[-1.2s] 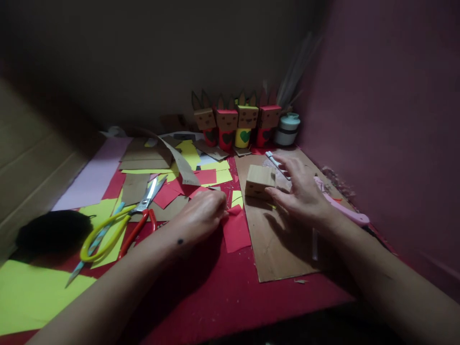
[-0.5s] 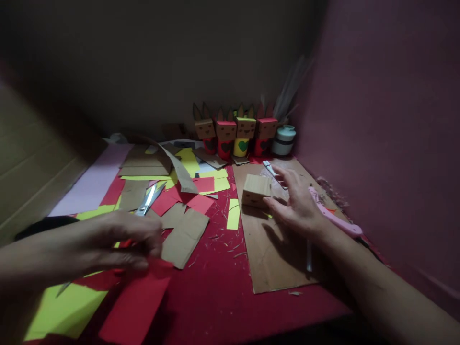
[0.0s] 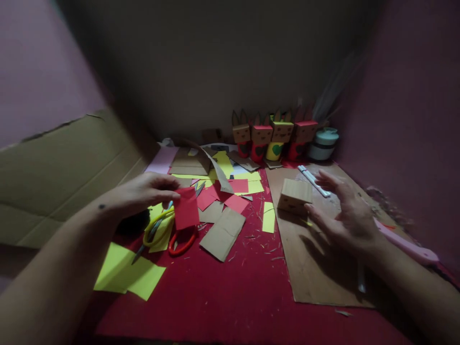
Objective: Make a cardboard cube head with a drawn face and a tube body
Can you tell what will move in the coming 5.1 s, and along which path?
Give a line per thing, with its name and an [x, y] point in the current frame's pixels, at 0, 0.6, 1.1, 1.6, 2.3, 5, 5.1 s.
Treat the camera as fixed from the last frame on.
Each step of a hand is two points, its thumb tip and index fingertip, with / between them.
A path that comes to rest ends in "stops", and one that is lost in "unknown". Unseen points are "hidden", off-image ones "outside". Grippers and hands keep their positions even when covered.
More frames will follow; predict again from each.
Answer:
red paper piece: [186, 208] [217, 202] stops
long corrugated cardboard strip: [213, 161] [213, 161] [209, 157] [237, 192] [217, 189] [203, 162] [203, 162]
short corrugated cardboard piece: [190, 161] [190, 161] [190, 161] [190, 161] [190, 161] [154, 149] [148, 133]
left hand: [184, 197]/[180, 201] [215, 178]/[204, 186] [223, 175]/[221, 169] [260, 223]/[249, 206] [217, 172]/[216, 168] [142, 125]/[137, 124] [129, 116]/[122, 114]
right hand: [308, 202]/[315, 170] [312, 207]/[323, 172] [316, 206]/[324, 175] [256, 245]/[249, 218] [255, 276]/[239, 257] unknown

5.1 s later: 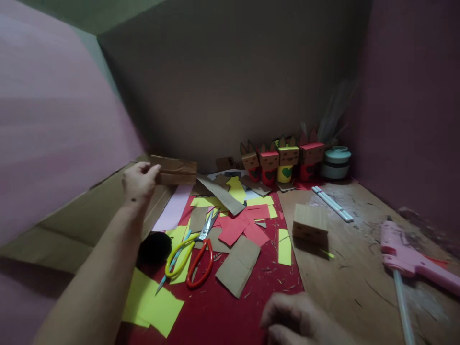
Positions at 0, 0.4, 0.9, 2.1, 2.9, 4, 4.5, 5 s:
short corrugated cardboard piece: [174, 171] [299, 296] [327, 309] [322, 289] [310, 326] [290, 344] [284, 305] [291, 301]
left hand: [161, 162]/[156, 160] outside/[296, 340] [313, 340]/[323, 328] [300, 284]/[295, 295] [297, 286]/[292, 296] [279, 296]/[276, 283] [262, 271]/[249, 250] [269, 277]/[261, 254]
right hand: [272, 343]/[263, 339] [284, 255]/[272, 242] [298, 281]/[280, 251] [309, 290]/[282, 254] [285, 338]/[260, 277] outside/[257, 273] [307, 292]/[312, 314] [297, 286]/[286, 278]

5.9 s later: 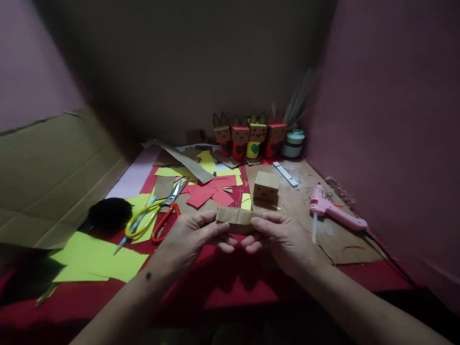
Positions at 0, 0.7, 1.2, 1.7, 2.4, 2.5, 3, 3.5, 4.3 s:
short corrugated cardboard piece: [236, 219] [233, 216] [233, 217] [230, 216] [228, 216] [228, 216] [227, 217] [228, 215] [230, 205]
left hand: [232, 224]/[239, 222] [234, 213]/[237, 213] [236, 212]/[239, 212] [234, 214]/[237, 214] [225, 216]/[228, 215] [225, 217]/[227, 216] [229, 222]/[230, 221] [230, 230]/[231, 226] [223, 222]/[218, 222]
right hand: [246, 219]/[240, 220] [247, 214]/[240, 212] [243, 216]/[239, 214] [238, 214]/[228, 215] [231, 223]/[226, 215] [233, 227]/[226, 214] [229, 218]/[226, 212] [230, 222]/[225, 217] [229, 219]/[225, 216]

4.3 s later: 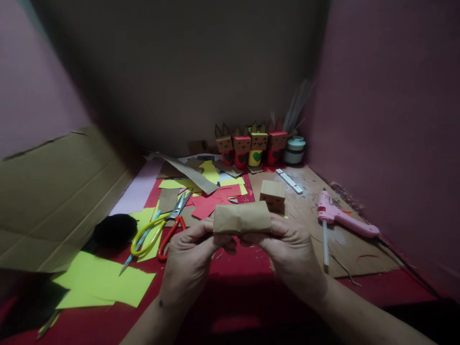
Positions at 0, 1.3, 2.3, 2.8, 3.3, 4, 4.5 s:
short corrugated cardboard piece: [242, 218] [251, 251] [260, 253] [255, 244] [250, 218] [244, 208] [237, 205]
left hand: [236, 236]/[232, 238] [250, 239]/[245, 252] [264, 239]/[274, 239] [262, 232]/[274, 229] [247, 198]/[239, 225] [238, 214]/[227, 231] [228, 203]/[230, 210]
right hand: [243, 233]/[240, 232] [271, 264]/[267, 281] [264, 261]/[259, 278] [262, 248]/[257, 265] [248, 224]/[240, 229] [244, 209]/[243, 212] [241, 210]/[236, 211]

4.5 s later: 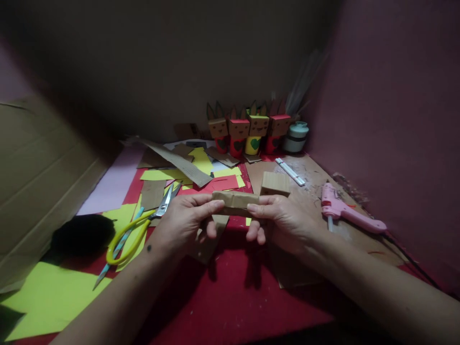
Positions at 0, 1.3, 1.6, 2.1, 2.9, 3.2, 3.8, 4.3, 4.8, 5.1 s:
short corrugated cardboard piece: [236, 202] [239, 207] [237, 210] [242, 255] [233, 231] [236, 237] [239, 226] [233, 224] [230, 231] [229, 231]
scissors with yellow and red handles: [156, 216] [156, 216] [156, 216] [156, 216] [157, 220] [155, 220] [171, 245] [190, 276] stops
left hand: [225, 200]/[227, 208] [234, 202]/[239, 206] [231, 202]/[232, 213] [243, 236]/[239, 243] [158, 227]/[153, 225] [153, 231]/[141, 221] unknown
right hand: [242, 209]/[235, 210] [246, 209]/[245, 215] [243, 213]/[243, 222] [238, 243]/[230, 217] [251, 234]/[250, 228] [248, 235]/[245, 229] [242, 236]/[241, 223] [239, 240]/[235, 230] [239, 242]/[233, 236] [237, 244]/[232, 236]

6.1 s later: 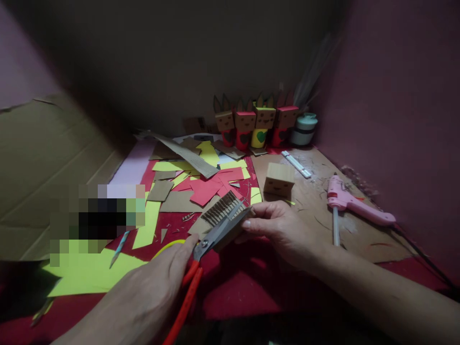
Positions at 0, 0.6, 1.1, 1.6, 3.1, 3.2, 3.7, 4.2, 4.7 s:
short corrugated cardboard piece: [227, 216] [226, 217] [223, 224] [229, 220] [242, 275] [240, 278] [230, 282] [232, 263] [238, 223]
scissors with yellow and red handles: [199, 251] [199, 254] [201, 269] [145, 221] [166, 208] stops
left hand: [195, 279]/[208, 254] [177, 284]/[203, 252] [171, 296]/[201, 264] [149, 240]/[152, 219] [251, 258]/[247, 255] [251, 262]/[248, 261] [254, 253]/[240, 270] [245, 223]/[240, 223] [227, 232]/[221, 255]
right hand: [235, 225]/[229, 225] [235, 228]/[228, 226] [232, 236]/[232, 237] [241, 216]/[237, 218] [250, 256]/[256, 245] [248, 262]/[254, 248] [233, 271]/[244, 267] [240, 252]/[255, 257] [249, 221]/[262, 229]

